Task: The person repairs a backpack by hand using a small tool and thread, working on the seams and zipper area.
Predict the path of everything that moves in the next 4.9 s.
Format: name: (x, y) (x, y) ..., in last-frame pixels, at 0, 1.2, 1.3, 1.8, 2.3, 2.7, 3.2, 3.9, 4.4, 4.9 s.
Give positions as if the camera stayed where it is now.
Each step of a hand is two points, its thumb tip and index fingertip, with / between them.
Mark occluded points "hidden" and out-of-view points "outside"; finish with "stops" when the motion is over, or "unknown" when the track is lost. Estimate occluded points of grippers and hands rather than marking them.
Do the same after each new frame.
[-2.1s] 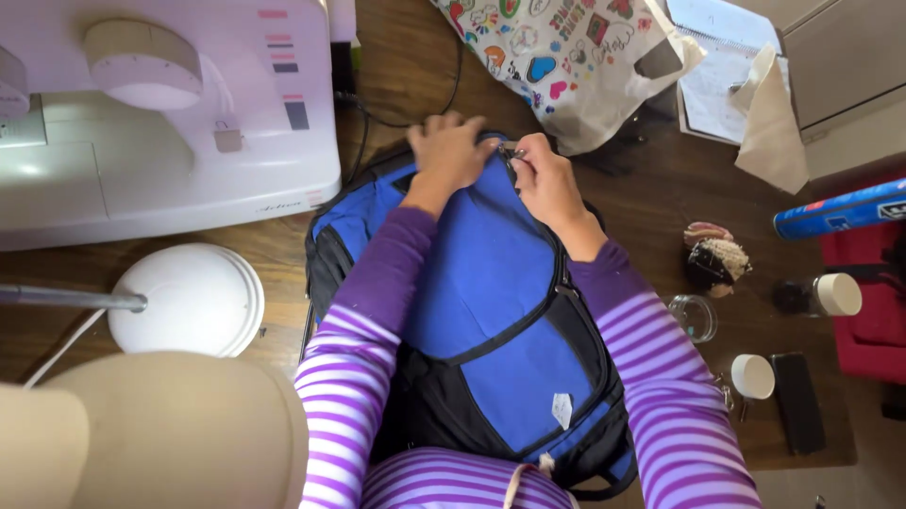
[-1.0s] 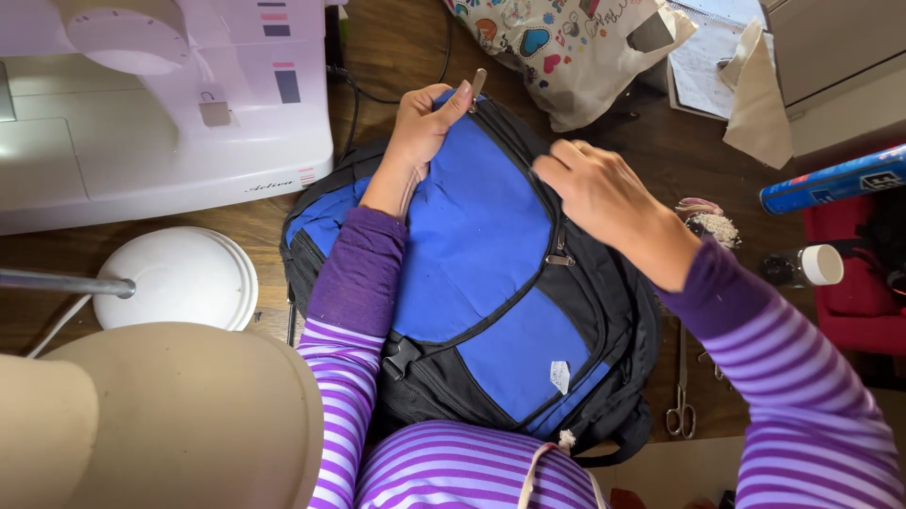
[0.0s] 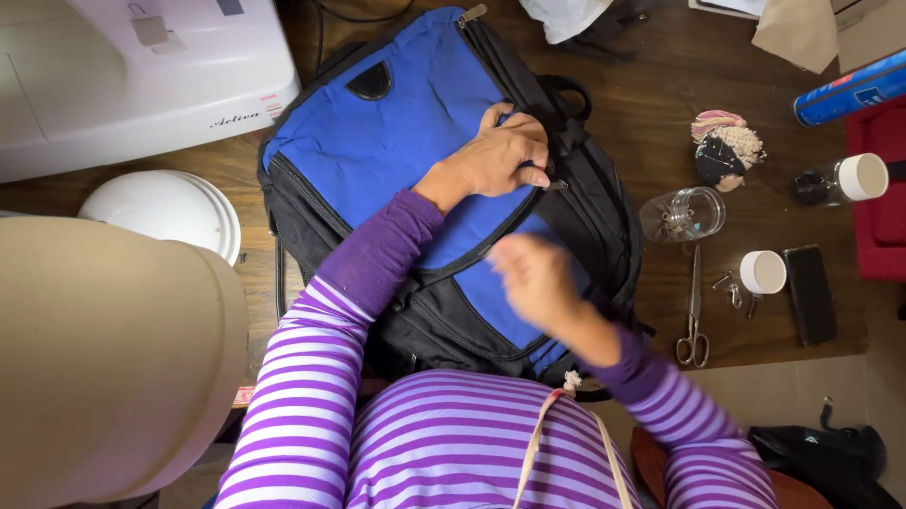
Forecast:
blue and black backpack: (453, 205) (452, 226) (454, 220) (459, 223) (461, 213) (465, 214) (455, 200) (455, 207) (455, 227) (448, 247)
left hand: (554, 187)/(533, 174) (448, 288)/(429, 290) (447, 288)/(426, 290) (456, 40)/(432, 2) (461, 10)/(463, 33) outside/(468, 23) outside (558, 156)/(534, 175) (486, 62)/(485, 61) (469, 157)/(454, 132)
right hand: (492, 253)/(496, 253) (562, 129)/(573, 130) (547, 116)/(562, 115) (570, 198)/(571, 202) (468, 33)/outside (516, 49)/(503, 55) (550, 94)/(548, 97) (509, 8)/(513, 13) (509, 90)/(503, 91) (479, 166)/(479, 166)

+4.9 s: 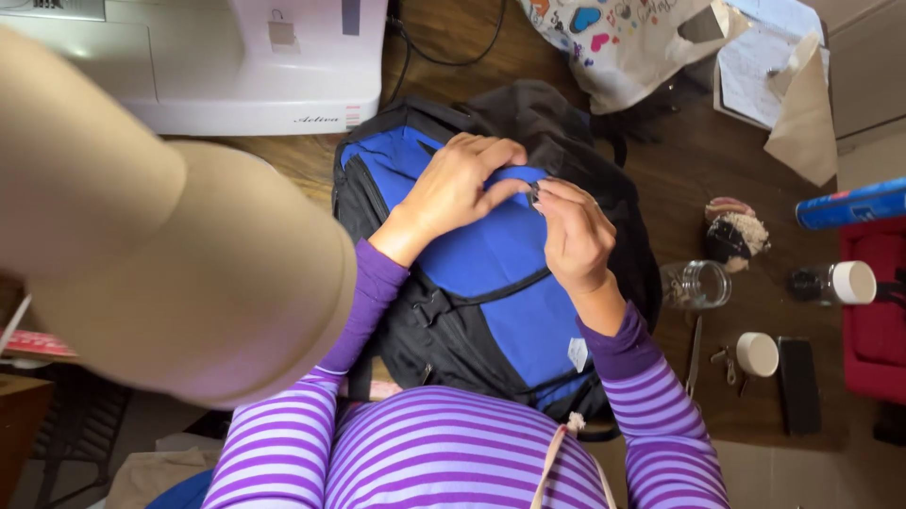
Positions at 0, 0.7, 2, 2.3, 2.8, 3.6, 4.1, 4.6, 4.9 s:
blue and black backpack: (495, 262) (485, 279) (490, 262) (489, 260) (491, 257) (501, 259) (501, 264) (499, 253) (486, 245)
yellow-handled pliers on a cord: hidden hidden hidden hidden hidden hidden hidden (514, 258) (519, 224)
left hand: (533, 186)/(522, 163) (480, 220)/(481, 210) (503, 182)/(504, 161) (498, 194)/(485, 199) (488, 197)/(490, 200) (508, 179)/(506, 190) (512, 167)/(505, 177) (502, 176)/(503, 184) (502, 178)/(497, 184)
right hand: (539, 195)/(539, 195) (489, 238)/(496, 238) (507, 206)/(515, 193) (500, 209)/(507, 193) (505, 214)/(521, 203) (502, 427)/(516, 431) (531, 491)/(536, 482) (512, 266)/(508, 250) (513, 224)/(501, 219)

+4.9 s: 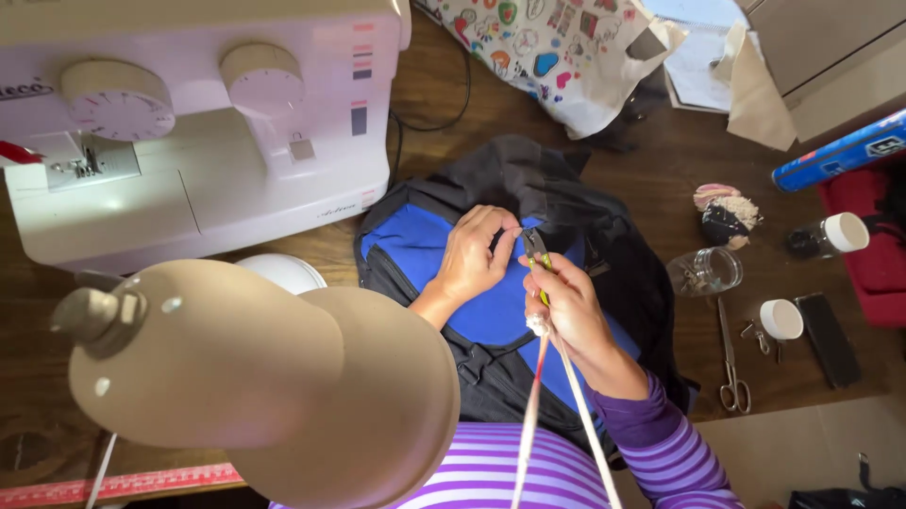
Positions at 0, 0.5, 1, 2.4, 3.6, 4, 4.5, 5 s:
yellow-handled pliers on a cord: (539, 262) (541, 261) (541, 262) (544, 264) (542, 269) (553, 264) (551, 256) (552, 248)
left hand: (516, 227)/(513, 234) (515, 222)/(515, 226) (516, 226)/(516, 230) (522, 221)/(523, 223) (523, 222)/(529, 217) stops
right hand: (534, 264)/(521, 261) (533, 255)/(519, 259) (525, 253)/(532, 283) (535, 246)/(543, 275) (553, 255)/(518, 275) (543, 261)/(536, 270) (546, 254)/(541, 271) (543, 244)/(537, 262)

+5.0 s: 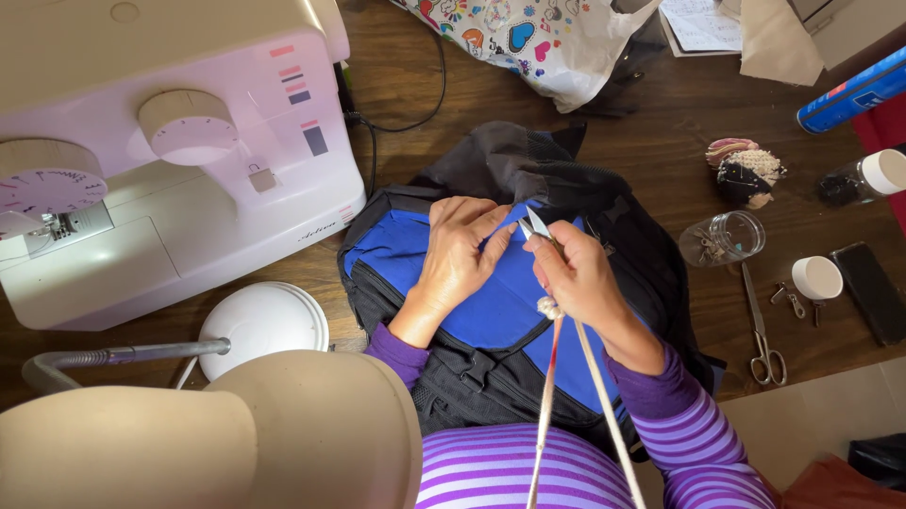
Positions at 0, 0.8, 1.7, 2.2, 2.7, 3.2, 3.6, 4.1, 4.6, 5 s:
yellow-handled pliers on a cord: (545, 242) (547, 251) (554, 254) (554, 255) (560, 255) (543, 267) (538, 264) (543, 253) stops
left hand: (516, 227)/(510, 211) (523, 232)/(517, 235) (527, 235)/(516, 240) (528, 237)/(516, 243) (531, 236)/(513, 224) (512, 227)/(512, 230) (502, 234)/(503, 237) (506, 234)/(511, 236) stops
right hand: (535, 240)/(531, 258) (542, 248)/(549, 258) (547, 248)/(544, 272) (549, 244)/(549, 272) (555, 251)/(552, 267) (542, 267)/(530, 278) (531, 261)/(525, 274) (543, 247)/(545, 257) (535, 257)/(544, 241) (534, 257)/(549, 242)

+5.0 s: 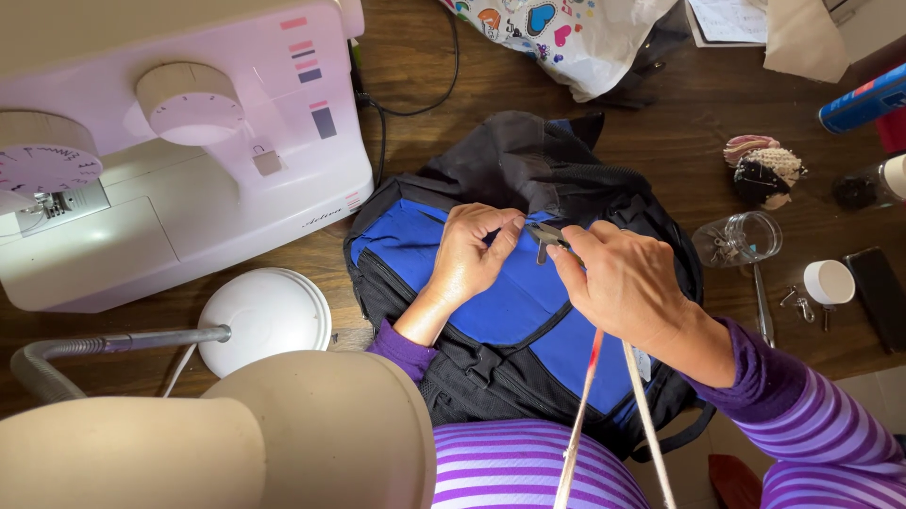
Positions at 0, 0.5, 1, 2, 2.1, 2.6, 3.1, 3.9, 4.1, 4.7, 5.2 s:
left hand: (520, 222)/(526, 220) (518, 217)/(525, 218) (516, 215)/(524, 216) (520, 211)/(525, 211) (519, 212)/(526, 210) (526, 218)/(524, 202) (524, 218)/(520, 198) (530, 225)/(524, 216) (529, 228)/(522, 227) (533, 229)/(523, 230) (532, 232)/(524, 235)
right hand: (553, 249)/(568, 234) (546, 248)/(563, 234) (541, 249)/(558, 237) (569, 254)/(562, 256) (566, 250)/(561, 246) (554, 247)/(552, 251) (554, 242)/(551, 249) (556, 238)/(551, 246) (546, 237)/(539, 245) (556, 243)/(549, 250) (556, 245)/(549, 252)

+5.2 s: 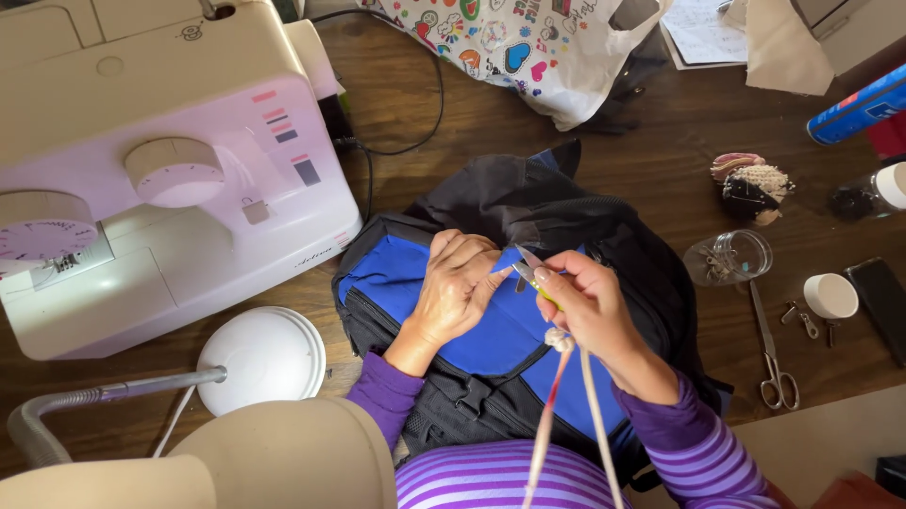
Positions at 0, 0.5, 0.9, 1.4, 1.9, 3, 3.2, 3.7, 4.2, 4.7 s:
yellow-handled pliers on a cord: (539, 277) (538, 280) (544, 290) (541, 260) (537, 268) (536, 257) (536, 260) stops
left hand: (511, 263)/(505, 265) (509, 264)/(502, 265) (510, 262)/(503, 247) (497, 246)/(503, 250) (504, 246)/(497, 232) (506, 247)/(498, 242) (506, 247)/(500, 238) (505, 251)/(501, 247) (507, 251)/(503, 252) (507, 253)/(503, 257)
right hand: (540, 272)/(534, 279) (542, 275)/(536, 280) (545, 292)/(540, 298) (519, 267)/(526, 272) (534, 269)/(526, 282) (525, 251)/(523, 273) (526, 258)/(524, 276) (526, 263)/(527, 289) (529, 260)/(526, 279) (529, 264)/(523, 274)

